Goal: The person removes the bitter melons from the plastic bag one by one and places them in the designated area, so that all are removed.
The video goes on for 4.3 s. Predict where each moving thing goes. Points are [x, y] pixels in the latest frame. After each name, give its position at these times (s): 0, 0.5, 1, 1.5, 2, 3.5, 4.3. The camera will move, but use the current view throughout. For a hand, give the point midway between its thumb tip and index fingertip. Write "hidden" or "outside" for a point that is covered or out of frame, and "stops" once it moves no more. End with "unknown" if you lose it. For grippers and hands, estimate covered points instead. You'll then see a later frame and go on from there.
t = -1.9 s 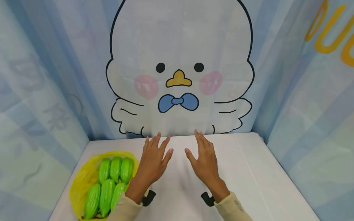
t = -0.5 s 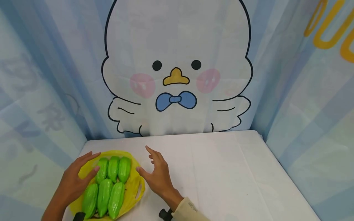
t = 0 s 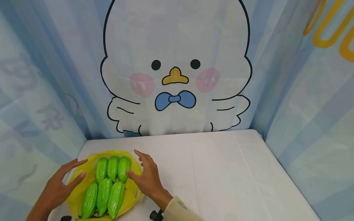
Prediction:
left hand: [89, 165] [84, 167] [84, 170] [85, 172] stops
right hand: [132, 159] [125, 161] [119, 164] [123, 166] [122, 166] stops

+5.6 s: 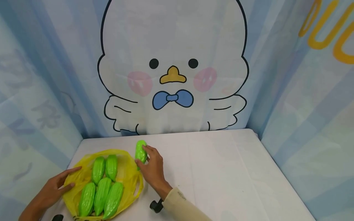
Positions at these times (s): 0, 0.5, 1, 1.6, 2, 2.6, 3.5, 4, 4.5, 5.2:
green bitter melon: [141, 153] [146, 157] [148, 161] [147, 164] stops
right hand: [141, 151] [147, 155] [149, 159] [148, 161] [147, 157] [134, 153] [115, 161] [110, 164] stops

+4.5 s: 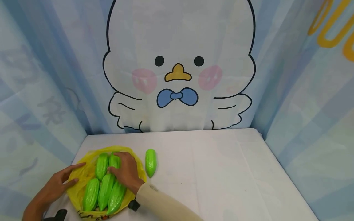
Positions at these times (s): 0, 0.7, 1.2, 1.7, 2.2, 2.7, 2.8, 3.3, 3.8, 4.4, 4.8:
green bitter melon: [114, 163] [114, 163] [114, 162] [113, 162] [111, 162] [109, 159] [109, 157] [112, 153] [127, 151] [145, 150] [154, 150]
right hand: [113, 159] [113, 160] [114, 160] [114, 159] [112, 160] [110, 159] [110, 157] [113, 153] [128, 150] [146, 149] [154, 149]

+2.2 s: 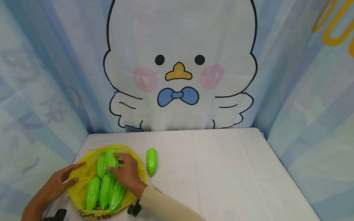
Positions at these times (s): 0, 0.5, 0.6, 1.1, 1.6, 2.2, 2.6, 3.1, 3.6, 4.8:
green bitter melon: [111, 161] [110, 158] [110, 157] [112, 152] [127, 150] [145, 149] [154, 150] [163, 152] [166, 155] [166, 157]
right hand: [112, 159] [110, 158] [110, 156] [113, 152] [128, 150] [146, 148] [155, 148] [164, 150] [167, 153] [169, 154]

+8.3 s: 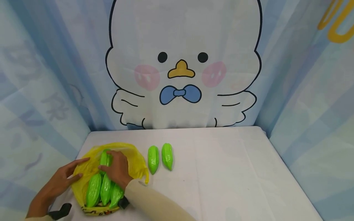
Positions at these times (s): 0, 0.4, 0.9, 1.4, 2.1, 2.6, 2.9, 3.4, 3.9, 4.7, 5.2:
green bitter melon: [105, 161] [104, 161] [104, 160] [104, 161] [105, 160] [104, 161] [104, 162] [105, 160] [115, 157] [137, 152] [150, 150]
right hand: [104, 158] [104, 159] [103, 159] [104, 158] [105, 154] [106, 156] [105, 158] [107, 156] [116, 154] [139, 149] [152, 147]

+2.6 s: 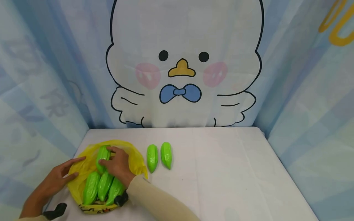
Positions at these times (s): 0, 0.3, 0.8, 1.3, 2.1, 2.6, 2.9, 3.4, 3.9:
green bitter melon: [103, 159] [103, 160] [104, 158] [114, 155] [136, 150] [150, 149] [159, 146] [173, 147] [179, 151]
right hand: [104, 154] [104, 156] [106, 154] [116, 152] [139, 147] [151, 146] [161, 145] [174, 145] [180, 149]

